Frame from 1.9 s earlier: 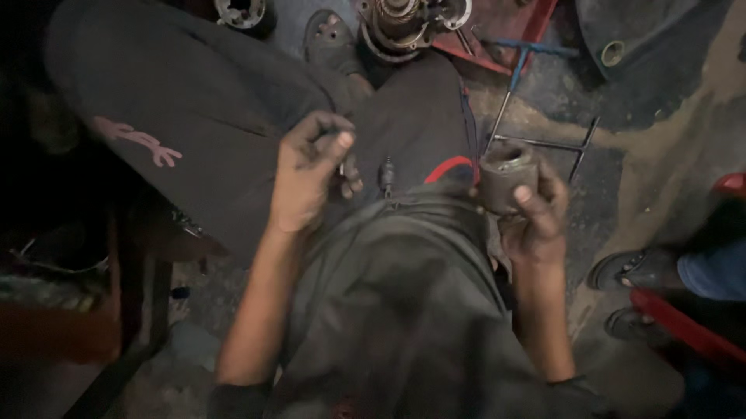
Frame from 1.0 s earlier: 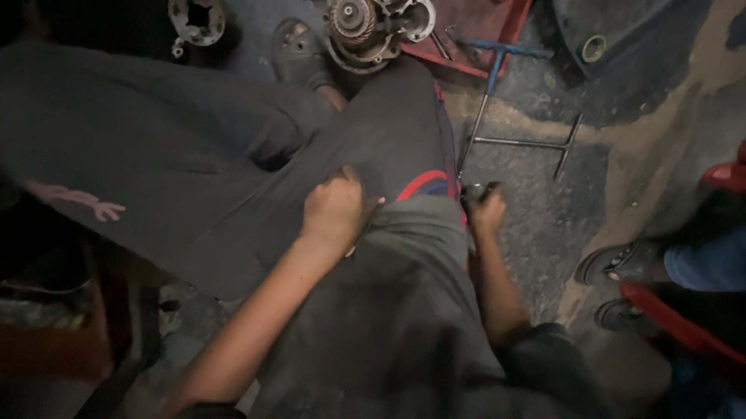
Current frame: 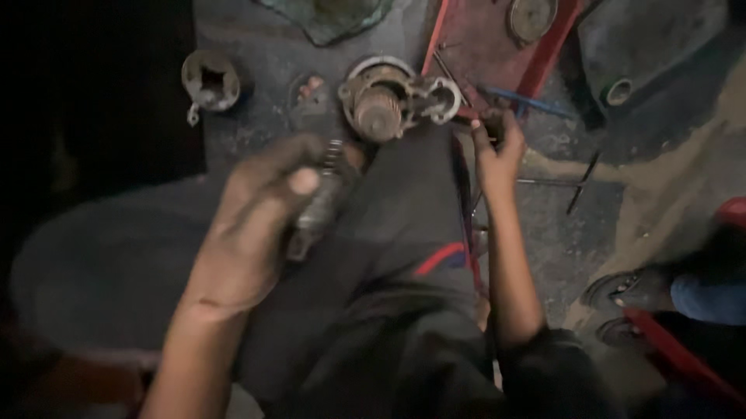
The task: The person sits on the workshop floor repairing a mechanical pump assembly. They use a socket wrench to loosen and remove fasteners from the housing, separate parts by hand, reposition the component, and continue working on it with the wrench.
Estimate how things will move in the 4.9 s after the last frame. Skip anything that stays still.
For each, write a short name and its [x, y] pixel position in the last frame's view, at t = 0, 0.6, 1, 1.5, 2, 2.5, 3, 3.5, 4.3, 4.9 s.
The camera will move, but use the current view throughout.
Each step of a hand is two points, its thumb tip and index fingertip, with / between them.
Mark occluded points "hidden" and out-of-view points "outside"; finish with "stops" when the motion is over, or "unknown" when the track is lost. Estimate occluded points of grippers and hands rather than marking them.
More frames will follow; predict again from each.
metal plunger with spring: [318, 203] [275, 250] [318, 237] [357, 176] [486, 162] [531, 189] [511, 175] [478, 109] [482, 117] hidden
metal housing assembly with rotor: [388, 102] [388, 102] [388, 102] [388, 102] [388, 102] [388, 102] [388, 102] [388, 102] [413, 107] [422, 98]
small metal pin: hidden hidden hidden hidden [363, 164] [361, 168] [344, 142] hidden hidden hidden
left hand: [304, 182]/[340, 178] [249, 192]/[287, 207] [287, 183]/[309, 199] [336, 159]/[368, 149] [257, 97]/[421, 112] [302, 127]/[417, 104] [324, 120]/[382, 87] [308, 59]/[334, 47] [390, 90]/[377, 86] [414, 72]/[388, 67]
right hand: [477, 124]/[485, 121] [432, 98]/[413, 102] [438, 122]/[428, 123] [495, 108]/[487, 98] [469, 184]/[506, 119] [521, 206]/[559, 171] [508, 192]/[519, 162] [477, 121]/[488, 95] [487, 123]/[493, 101] [490, 104]/[489, 90]

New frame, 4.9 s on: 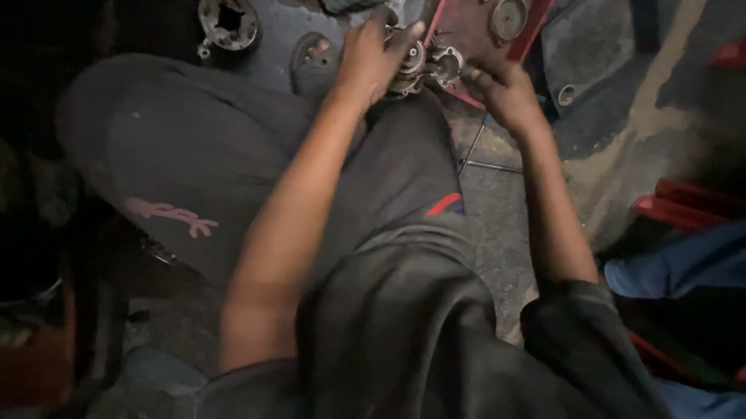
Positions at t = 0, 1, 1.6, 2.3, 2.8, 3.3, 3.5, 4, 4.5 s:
metal housing assembly with rotor: [414, 64] [404, 70] [406, 70] [401, 64] [411, 71] [408, 61] [408, 67] [425, 66] [512, 76]
left hand: [420, 25]/[391, 25] [447, 42]/[428, 52] [452, 31]/[442, 49] [448, 29]/[426, 34] unknown
right hand: [473, 73]/[470, 64] [445, 69]/[456, 64] [449, 57]/[456, 57] [440, 62]/[449, 48] [435, 75]/[448, 39] [440, 61]/[448, 29] [433, 72]/[438, 49] [427, 94]/[455, 39] [409, 97]/[425, 34]

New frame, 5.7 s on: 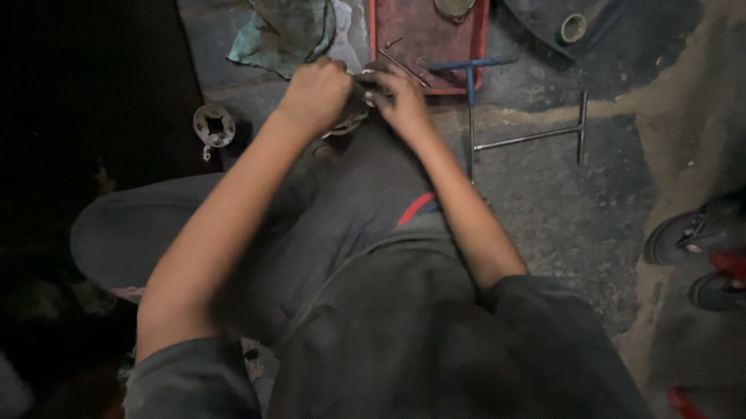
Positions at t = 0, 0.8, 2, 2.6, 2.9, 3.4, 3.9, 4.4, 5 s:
metal plunger with spring: hidden [367, 82] [420, 83] [304, 59] [310, 48] [300, 55] [290, 56] [225, 49] [300, 61]
metal housing assembly with rotor: [350, 105] [343, 106] [349, 98] [341, 99] [345, 94] [343, 98] [338, 100] [327, 103] [341, 89]
left hand: [362, 84]/[355, 76] [340, 99]/[339, 79] [353, 97]/[352, 61] [326, 72]/[305, 60] [325, 44]/[300, 32] [319, 49]/[296, 37] [307, 48]/[299, 39] [228, 23]/[248, 36] [299, 39]/[297, 52]
right hand: [361, 92]/[356, 66] [359, 94]/[365, 61] [394, 86]/[403, 85] [368, 62]/[384, 33] [365, 83]/[375, 62] [366, 85]/[387, 55] [358, 89]/[380, 58] [335, 130]/[321, 73] [358, 92]/[347, 51]

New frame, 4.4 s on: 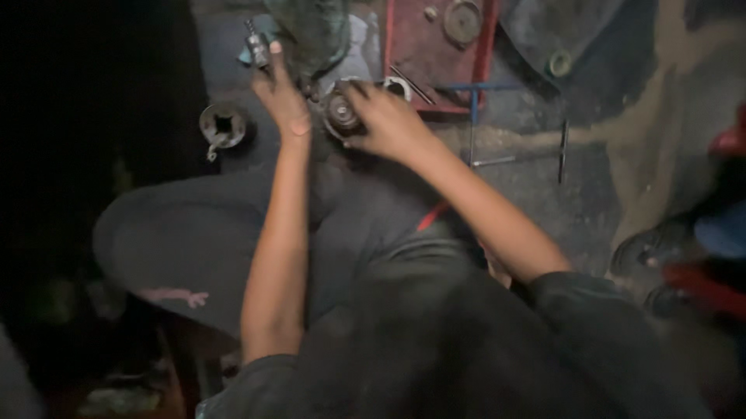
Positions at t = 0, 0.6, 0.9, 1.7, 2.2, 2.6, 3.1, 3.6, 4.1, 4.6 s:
metal plunger with spring: [258, 49] [319, 69] [332, 64] [311, 62] [306, 69] [299, 71] [313, 87] [294, 91] [402, 192] [365, 192]
metal housing assembly with rotor: [353, 111] [366, 96] [364, 99] [363, 102] [361, 110] stops
left hand: [268, 24]/[280, 40] [323, 47]/[316, 60] [344, 52]/[328, 51] [323, 49]/[317, 48] [323, 50]/[321, 50] [315, 51]/[299, 40] [334, 75]/[320, 67] [308, 74]/[294, 67] [400, 212]/[398, 179] [340, 177]/[359, 178]
right hand: [355, 138]/[348, 81] [382, 102]/[373, 63] [360, 93]/[355, 63] [370, 79]/[379, 75] [382, 94]/[394, 63] [379, 95]/[392, 72] [375, 99]/[388, 78] [368, 138]/[382, 95] [389, 186]/[385, 161] [396, 197]/[391, 176]

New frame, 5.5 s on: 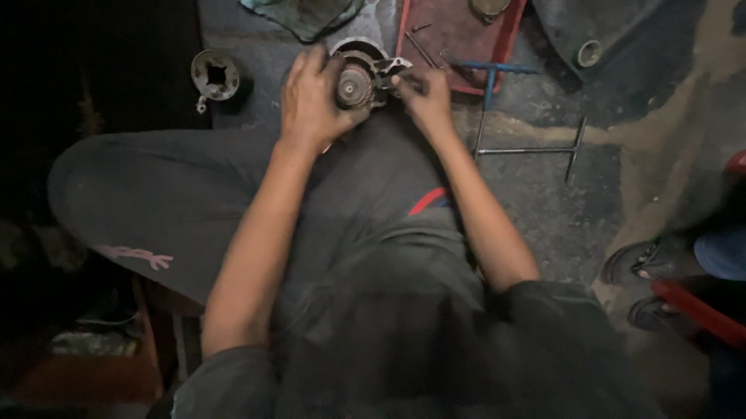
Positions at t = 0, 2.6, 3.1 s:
right hand: [390, 73]/[396, 73] [379, 73]/[391, 63] [372, 76]/[391, 69]

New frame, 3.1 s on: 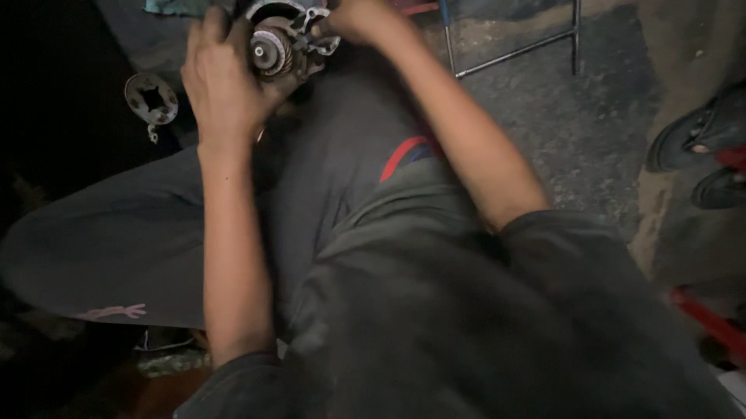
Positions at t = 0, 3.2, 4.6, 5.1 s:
metal housing assembly with rotor: [283, 44] [268, 51] [275, 55] [275, 48]
left hand: [295, 76]/[249, 32] [271, 66]/[215, 34] [284, 81]/[238, 39] [283, 76]/[237, 28]
right hand: [307, 31]/[327, 14] [287, 12]/outside unknown

